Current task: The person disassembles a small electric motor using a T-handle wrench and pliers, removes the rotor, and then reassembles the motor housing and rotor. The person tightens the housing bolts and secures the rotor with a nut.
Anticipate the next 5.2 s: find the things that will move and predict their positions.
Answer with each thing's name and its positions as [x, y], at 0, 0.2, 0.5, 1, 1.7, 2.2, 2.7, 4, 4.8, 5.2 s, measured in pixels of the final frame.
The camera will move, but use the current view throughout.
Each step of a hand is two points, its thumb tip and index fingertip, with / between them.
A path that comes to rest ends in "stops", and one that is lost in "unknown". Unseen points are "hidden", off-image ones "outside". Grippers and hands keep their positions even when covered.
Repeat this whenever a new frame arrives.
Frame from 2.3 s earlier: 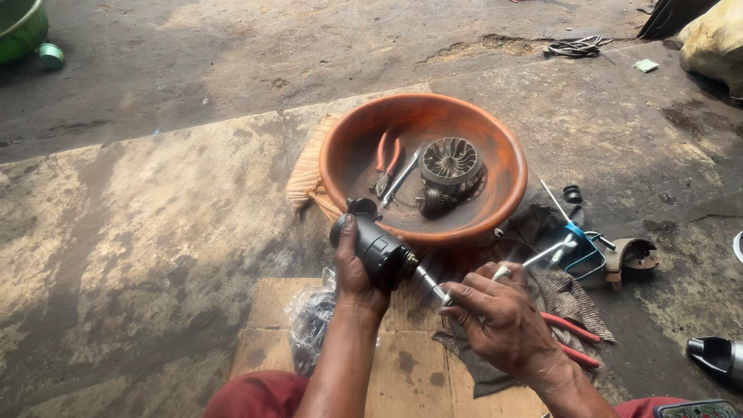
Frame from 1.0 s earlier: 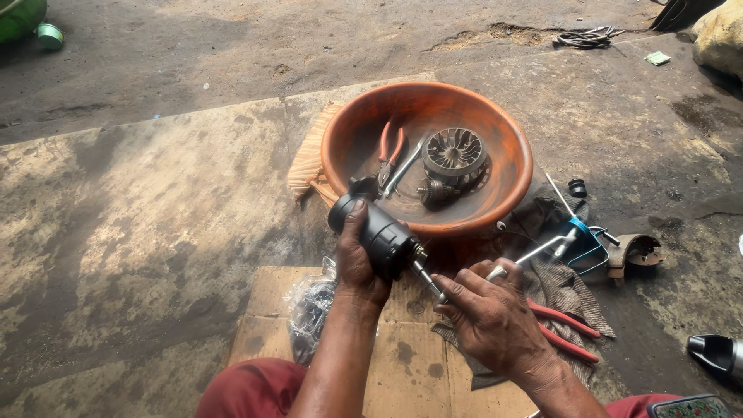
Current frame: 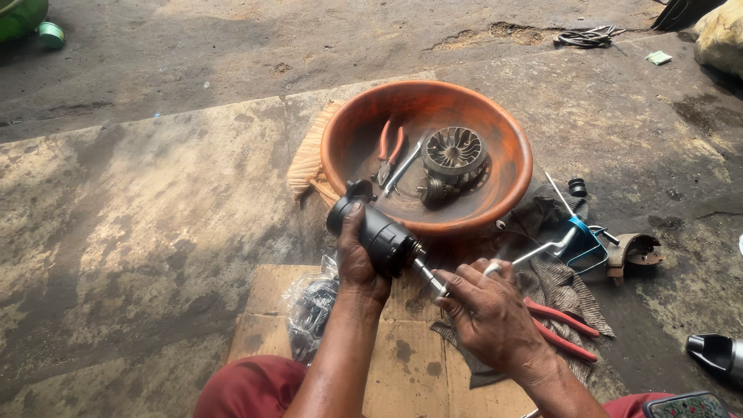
silver socket wrench: [495, 269] [494, 273] [459, 292] [502, 273] [441, 343] [498, 273] [458, 331] [503, 269] [512, 273] [471, 287]
left hand: [359, 204]/[371, 202] [373, 208]/[385, 211] [366, 214]/[381, 212] [346, 208]/[360, 203] [355, 213]/[382, 205] [369, 207]/[381, 208] [351, 208]/[370, 200] [386, 207]/[380, 208] [398, 216]/[361, 219] [375, 207]/[364, 201]
right hand: [437, 304]/[436, 277] [434, 314]/[431, 281] [447, 297]/[438, 300] [446, 305]/[445, 278] [472, 285]/[448, 281] [436, 313]/[432, 281] [480, 275]/[457, 274] [436, 311]/[437, 271] [445, 309]/[438, 278] [481, 282]/[464, 280]

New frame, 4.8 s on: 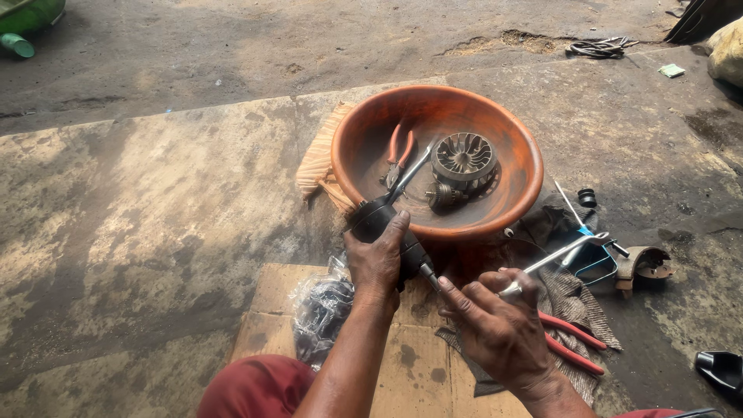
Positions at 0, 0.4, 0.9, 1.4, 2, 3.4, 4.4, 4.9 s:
black cylindrical motor body: [389, 236] [381, 233] [391, 232] [388, 236] [399, 238] [407, 237] [407, 244] [413, 244]
silver socket wrench: [519, 279] [477, 292] [510, 279] [504, 282] [479, 289] [450, 315] [503, 295] [443, 335]
left hand: [404, 219]/[367, 222] [381, 210]/[370, 204] [405, 213]/[377, 217] [385, 210]/[377, 207] [401, 215]/[395, 211] [400, 221]/[407, 207] [411, 234]/[418, 228] [408, 237]/[437, 231]
right hand: [451, 314]/[444, 283] [487, 287]/[469, 285] [443, 314]/[443, 280] [458, 302]/[453, 283] [450, 301]/[442, 285] [459, 311]/[428, 316] [440, 338]/[440, 289] [443, 342]/[422, 309]

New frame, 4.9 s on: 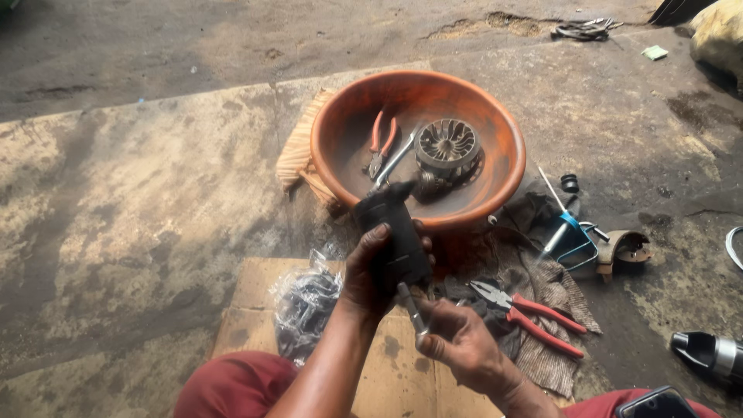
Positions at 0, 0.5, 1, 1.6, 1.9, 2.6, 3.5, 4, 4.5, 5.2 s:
black cylindrical motor body: [392, 237] [379, 229] [384, 228] [381, 224] [372, 222] [387, 229] [406, 235] [427, 228] [378, 215] [433, 237]
silver socket wrench: [423, 327] [485, 275] [473, 293] [456, 307] [428, 321] [489, 284] [484, 296] [461, 358] [478, 350] [478, 350]
pinion gear drive assembly: [431, 186] [431, 186] [431, 186] [431, 186] [431, 186] [431, 186] [431, 186] [431, 186] [415, 177] [491, 207]
left hand: [386, 230]/[417, 223] [366, 200]/[381, 203] [376, 208]/[387, 204] [352, 207]/[389, 193] [341, 208]/[370, 191] [388, 203]/[386, 204] [413, 234]/[418, 219] [454, 260]/[413, 209] [409, 223]/[373, 208] [458, 256]/[424, 215]
right hand: [422, 335]/[402, 302] [425, 316]/[428, 284] [432, 318]/[422, 280] [460, 305]/[436, 283] [460, 281]/[412, 279] [421, 319]/[426, 302] [419, 332]/[434, 324] [422, 371]/[424, 343] [428, 184]/[408, 158] [493, 241]/[518, 201]

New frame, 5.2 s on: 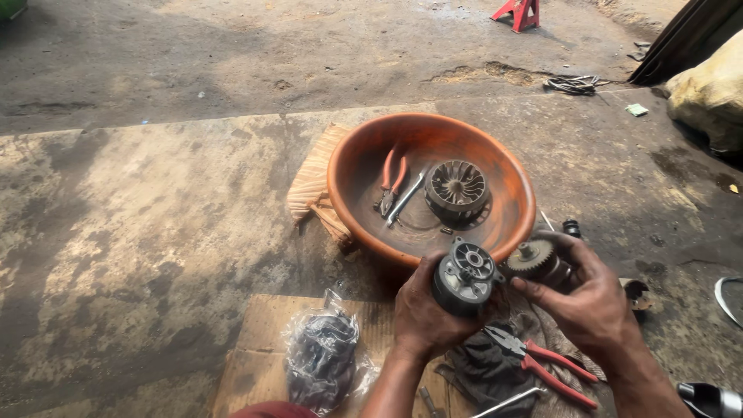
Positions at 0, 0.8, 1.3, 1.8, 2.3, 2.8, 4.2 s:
black cylindrical motor body: [463, 282] [503, 337] [517, 340] outside [509, 356] [533, 398] [483, 338]
pinion gear drive assembly: [539, 262] [698, 332] [676, 329] outside [608, 337] [706, 380] [589, 317]
left hand: [490, 304]/[455, 259] [504, 370]/[513, 302] [518, 371]/[516, 306] outside/[539, 383] [509, 394]/[503, 326] outside/[548, 379] [498, 374]/[487, 309]
right hand: [521, 288]/[542, 248] [547, 358]/[544, 286] [622, 276]/[584, 272] [707, 319]/[632, 323] [587, 300]/[560, 307] [653, 270]/[584, 284] [604, 280]/[534, 259]

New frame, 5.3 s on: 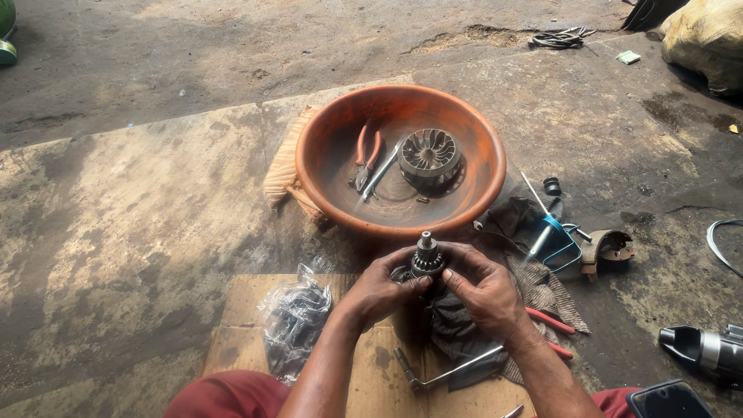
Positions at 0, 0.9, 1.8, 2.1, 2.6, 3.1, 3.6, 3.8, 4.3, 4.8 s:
black cylindrical motor body: [413, 300] [413, 318] [418, 315] [416, 316] [425, 312] [422, 308] [429, 303] [423, 300] [425, 305] [423, 307]
pinion gear drive assembly: [426, 258] [418, 275] [421, 269] [425, 267] [441, 267] [442, 267] hidden hidden hidden hidden
black and silver nose housing: [707, 351] [707, 351] [707, 351] [707, 351] [717, 274] [523, 241] [476, 260] [476, 262] [467, 265] [462, 267]
left hand: [431, 284]/[428, 249] [438, 313]/[424, 261] [442, 309]/[412, 248] [441, 303]/[431, 260] [437, 327]/[433, 259] [438, 317]/[428, 257] [438, 326]/[437, 254] [432, 322]/[433, 253] [436, 323]/[434, 252] [436, 315]/[433, 260]
right hand: [443, 274]/[434, 247] [460, 260]/[454, 254] [458, 323]/[468, 286] [659, 308]/[662, 255] [683, 261]/[724, 247] [562, 232]/[538, 218] [465, 278]/[474, 226] [456, 286]/[463, 231] [454, 282]/[467, 231] [453, 285]/[457, 232]

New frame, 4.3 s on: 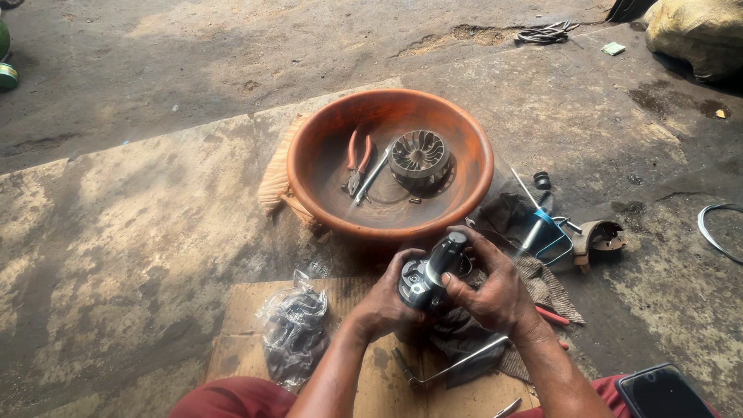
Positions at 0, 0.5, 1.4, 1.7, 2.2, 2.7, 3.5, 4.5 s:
black cylindrical motor body: [418, 304] [417, 307] [415, 309] [412, 309] [410, 316] [404, 292] [393, 261] [423, 289]
black and silver nose housing: [443, 262] [439, 264] [429, 262] [427, 252] [412, 260] [343, 223] [282, 198] [368, 210]
small dark bolt: [414, 200] [414, 200] [414, 200] [414, 200] [414, 200] [414, 200] [420, 188] [410, 257]
left hand: [429, 322]/[425, 251] [429, 314]/[424, 260] [422, 312]/[419, 261] [416, 305]/[417, 263] [422, 290]/[404, 249] [379, 252]/[394, 227] [327, 227]/[360, 218] [366, 240]/[396, 238]
right hand: [445, 280]/[455, 229] [443, 283]/[446, 230] [433, 283]/[445, 230] [439, 273]/[445, 230] [439, 283]/[436, 236] [442, 191]/[446, 174] [422, 195]/[432, 177] [415, 269]/[417, 265]

